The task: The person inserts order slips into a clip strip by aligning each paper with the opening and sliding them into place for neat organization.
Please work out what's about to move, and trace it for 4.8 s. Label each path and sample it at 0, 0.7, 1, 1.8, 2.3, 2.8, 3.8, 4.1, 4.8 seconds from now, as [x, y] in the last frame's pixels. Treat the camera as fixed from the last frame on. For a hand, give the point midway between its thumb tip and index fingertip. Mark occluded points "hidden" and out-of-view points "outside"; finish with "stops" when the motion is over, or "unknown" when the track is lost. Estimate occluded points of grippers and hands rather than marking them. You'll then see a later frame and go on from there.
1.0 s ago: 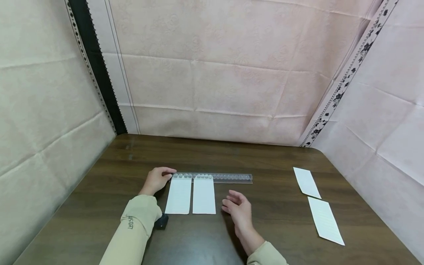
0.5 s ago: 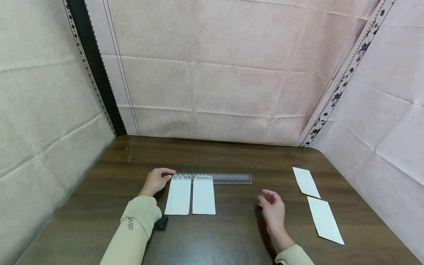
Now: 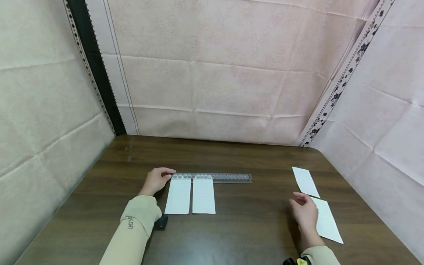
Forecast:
white lined paper slip: [325, 219] [321, 216] [320, 216] [319, 217] [302, 207] [281, 197] [245, 193] [236, 193] [226, 192]
right hand: [292, 198] [319, 210] [320, 210] [318, 213] [300, 205] [281, 196] [244, 193] [236, 194] [226, 192]

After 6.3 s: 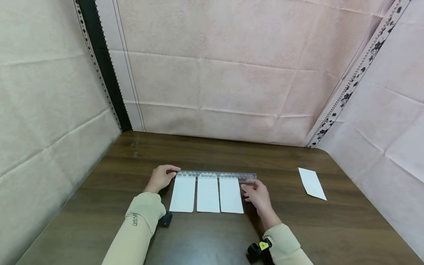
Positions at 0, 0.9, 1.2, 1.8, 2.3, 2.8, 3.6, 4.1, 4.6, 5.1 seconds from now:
white lined paper slip: [312, 183] [312, 183] [312, 183] [311, 182] [311, 182] [310, 182] [304, 183] [292, 184] [281, 186] [271, 190]
right hand: [242, 183] [276, 182] [288, 184] [311, 190] [320, 189] [315, 189] [305, 190] [295, 191] [286, 192] [277, 195]

